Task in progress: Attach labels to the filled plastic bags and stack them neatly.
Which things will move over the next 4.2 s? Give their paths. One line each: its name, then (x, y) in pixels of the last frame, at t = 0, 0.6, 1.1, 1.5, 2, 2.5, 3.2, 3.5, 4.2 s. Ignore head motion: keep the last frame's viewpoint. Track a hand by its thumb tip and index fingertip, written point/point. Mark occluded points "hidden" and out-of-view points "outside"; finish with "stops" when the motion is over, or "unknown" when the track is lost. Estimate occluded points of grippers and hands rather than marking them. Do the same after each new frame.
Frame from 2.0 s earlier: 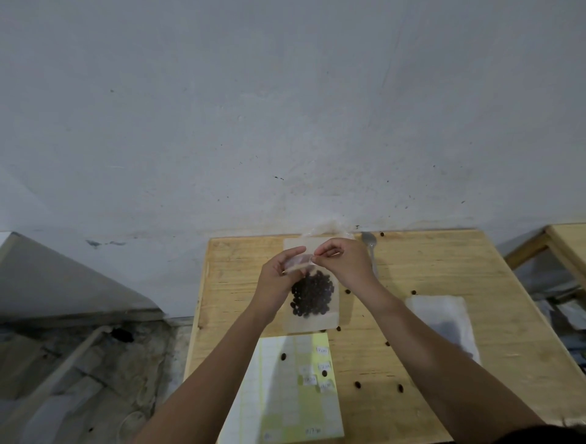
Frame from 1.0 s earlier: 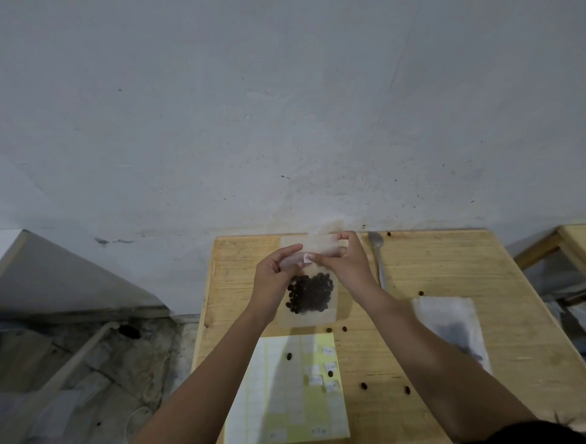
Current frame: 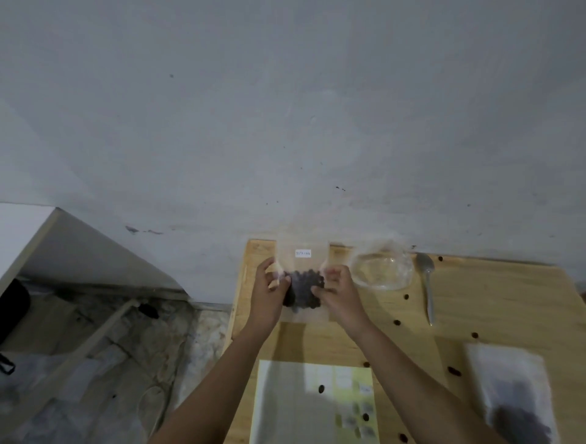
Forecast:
translucent bag of black granules: (302, 278) (285, 277) stops
translucent bag of black granules: (513, 398) (513, 398) (513, 398) (519, 407) (507, 392) (373, 358) (305, 350) (340, 347) (350, 337)
small white label: (303, 254) (287, 258) stops
small white label: (363, 389) (363, 389) (363, 389) (363, 389) (363, 389) (365, 381) (367, 369) (367, 321) (355, 313)
left hand: (287, 276)/(274, 258) (281, 289)/(266, 267) (423, 292)/(410, 270) (513, 395)/(503, 363) (495, 388)/(483, 354) (381, 343)/(377, 325) (306, 343)/(300, 324) (339, 343)/(338, 313) (349, 338)/(351, 301)
right hand: (314, 288)/(326, 272) (298, 303)/(301, 277) (454, 321)/(454, 302) (552, 409)/(557, 390) (547, 400)/(550, 377) (416, 357)/(417, 350) (369, 365)/(365, 369) (361, 321)/(362, 315) (351, 309)/(354, 308)

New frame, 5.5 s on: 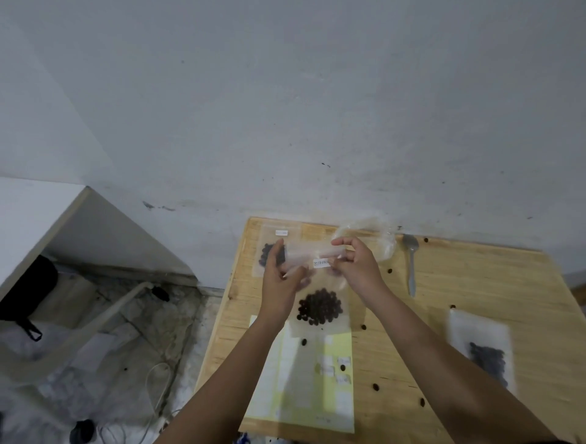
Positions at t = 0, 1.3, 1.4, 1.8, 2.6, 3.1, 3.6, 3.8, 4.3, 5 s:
translucent bag of black granules: (318, 291) (288, 253) (274, 250) stops
translucent bag of black granules: (483, 352) (483, 352) (483, 352) (483, 352) (475, 337) (335, 308) (309, 308) (310, 305) (325, 293) (332, 289)
small white label: (320, 263) (289, 232) stops
small white label: (343, 362) (343, 362) (343, 362) (343, 362) (343, 362) (343, 362) (343, 362) (347, 358) (362, 273) (334, 258)
left hand: (307, 267)/(286, 241) (283, 240)/(275, 224) (308, 234)/(301, 218) (441, 307)/(439, 288) (455, 332)/(462, 311) (324, 302)/(323, 289) (294, 305)/(298, 287) (296, 294)/(298, 283) (319, 277)/(321, 259) (330, 268)/(334, 249)
right hand: (330, 259)/(332, 244) (308, 250)/(313, 233) (333, 245)/(336, 230) (485, 319)/(489, 307) (486, 339)/(500, 327) (371, 322)/(372, 317) (351, 358)/(349, 355) (355, 354)/(349, 357) (362, 274)/(366, 270) (332, 258)/(336, 257)

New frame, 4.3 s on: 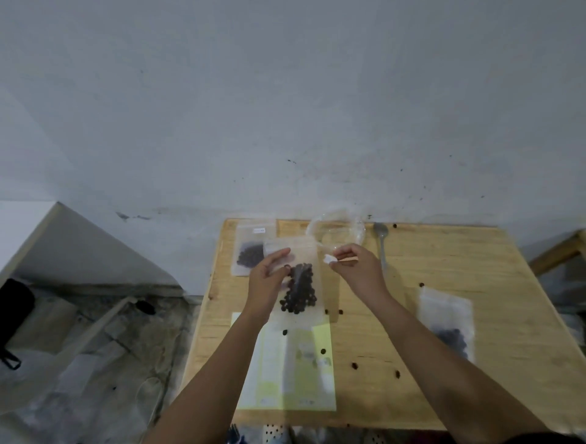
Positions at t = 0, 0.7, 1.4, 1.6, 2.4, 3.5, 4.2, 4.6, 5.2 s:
translucent bag of black granules: (297, 282) (301, 277) (293, 263) (281, 253) (257, 246) stops
translucent bag of black granules: (449, 330) (449, 330) (449, 330) (449, 330) (449, 330) (443, 333) (322, 299) (259, 308) (251, 312)
small white label: (330, 259) (302, 247) (293, 238) (281, 228) (256, 227) stops
left hand: (290, 267)/(290, 250) (299, 257)/(301, 240) (282, 237)/(279, 218) (272, 236)/(256, 216) (254, 245)/(242, 231) (433, 329)/(420, 299) (319, 286)/(315, 273) (253, 292)/(246, 280) (244, 295)/(236, 284)
right hand: (329, 261)/(333, 256) (300, 248)/(303, 246) (300, 235)/(307, 222) (290, 225)/(298, 214) (268, 257)/(272, 240) (462, 344)/(470, 333) (350, 302)/(350, 298) (296, 313)/(296, 312) (301, 358)/(298, 352)

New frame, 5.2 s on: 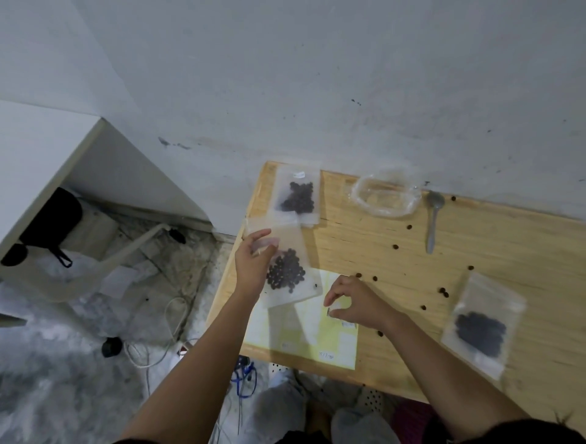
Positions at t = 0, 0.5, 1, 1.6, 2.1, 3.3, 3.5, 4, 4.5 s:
translucent bag of black granules: (284, 260) (295, 255) (316, 249) (308, 238) (295, 221) (295, 194) stops
translucent bag of black granules: (483, 326) (483, 326) (483, 326) (483, 326) (483, 326) (483, 326) (483, 326) (488, 327) (467, 325)
small white label: (330, 311) (340, 265) (321, 218) (307, 211) (303, 202) (297, 173) stops
left hand: (279, 242)/(273, 229) (291, 237)/(286, 222) (313, 239)/(315, 214) (305, 231)/(307, 204) (292, 199)/(291, 188) (353, 189)/(352, 173) (427, 240)/(429, 225) (472, 329)/(466, 308) (461, 316)/(464, 298)
right hand: (327, 313)/(324, 307) (339, 260)/(340, 260) (317, 219)/(318, 216) (308, 207)/(331, 193) (311, 198)/(323, 184) (371, 203)/(373, 192) (456, 249)/(459, 239) (503, 345)/(513, 330) (476, 322)/(489, 317)

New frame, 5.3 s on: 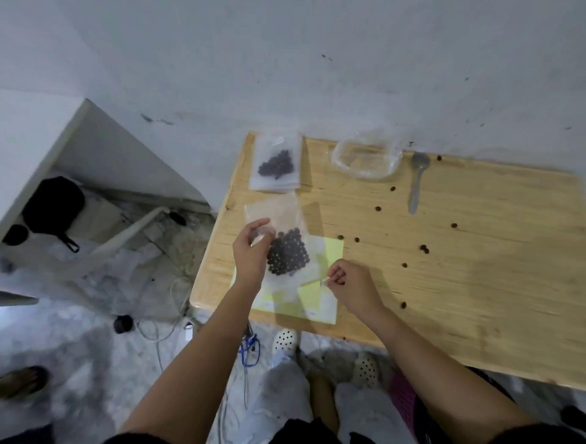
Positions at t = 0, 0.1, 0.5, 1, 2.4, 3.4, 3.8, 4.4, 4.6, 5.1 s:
translucent bag of black granules: (283, 243) (284, 245) (309, 236) (299, 230) (310, 237) (315, 237) (315, 237) (321, 238) stops
small white label: (326, 281) (334, 270) (324, 205) (297, 201) (317, 210) (317, 212) (324, 213) (326, 217) stops
left hand: (273, 231)/(271, 221) (276, 234)/(274, 220) (304, 223)/(303, 203) (292, 221)/(296, 197) (300, 219)/(293, 191) (313, 218)/(315, 198) (314, 220)/(318, 199) (319, 220)/(324, 200) (319, 221)/(325, 203) (327, 217)/(327, 200)
right hand: (327, 281)/(330, 280) (336, 270)/(334, 272) (320, 204)/(324, 202) (296, 201)/(300, 199) (328, 215)/(340, 199) (319, 213)/(324, 210) (326, 212)/(324, 216) (326, 213)/(332, 218) stops

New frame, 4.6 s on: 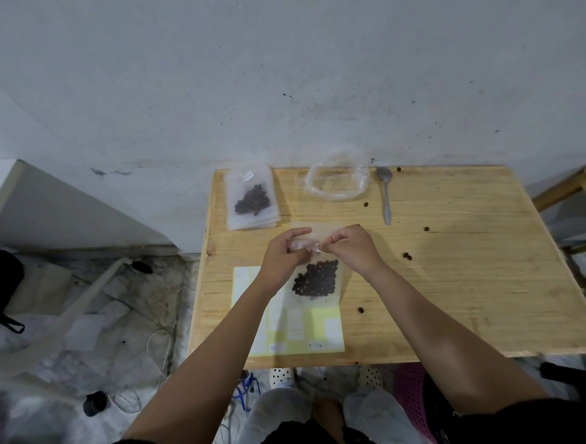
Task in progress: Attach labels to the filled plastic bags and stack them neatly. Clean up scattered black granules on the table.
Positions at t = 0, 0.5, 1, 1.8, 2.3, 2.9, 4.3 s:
translucent bag of black granules: (315, 269) (318, 268) (317, 263) (308, 246) (274, 202) (245, 189) (246, 192)
small white label: (317, 247) (319, 246) (317, 240) (311, 225) (272, 174) (239, 167) (241, 170)
left hand: (309, 252)/(310, 232) (317, 247)/(312, 230) (314, 244)/(312, 227) (301, 227)/(300, 213) (259, 195)/(241, 173) (232, 185)/(214, 169) (236, 195)/(215, 183)
right hand: (317, 244)/(323, 246) (313, 245)/(322, 247) (315, 241)/(322, 243) (318, 220)/(319, 210) (285, 193)/(296, 177) (249, 202)/(259, 177) (264, 207)/(274, 183)

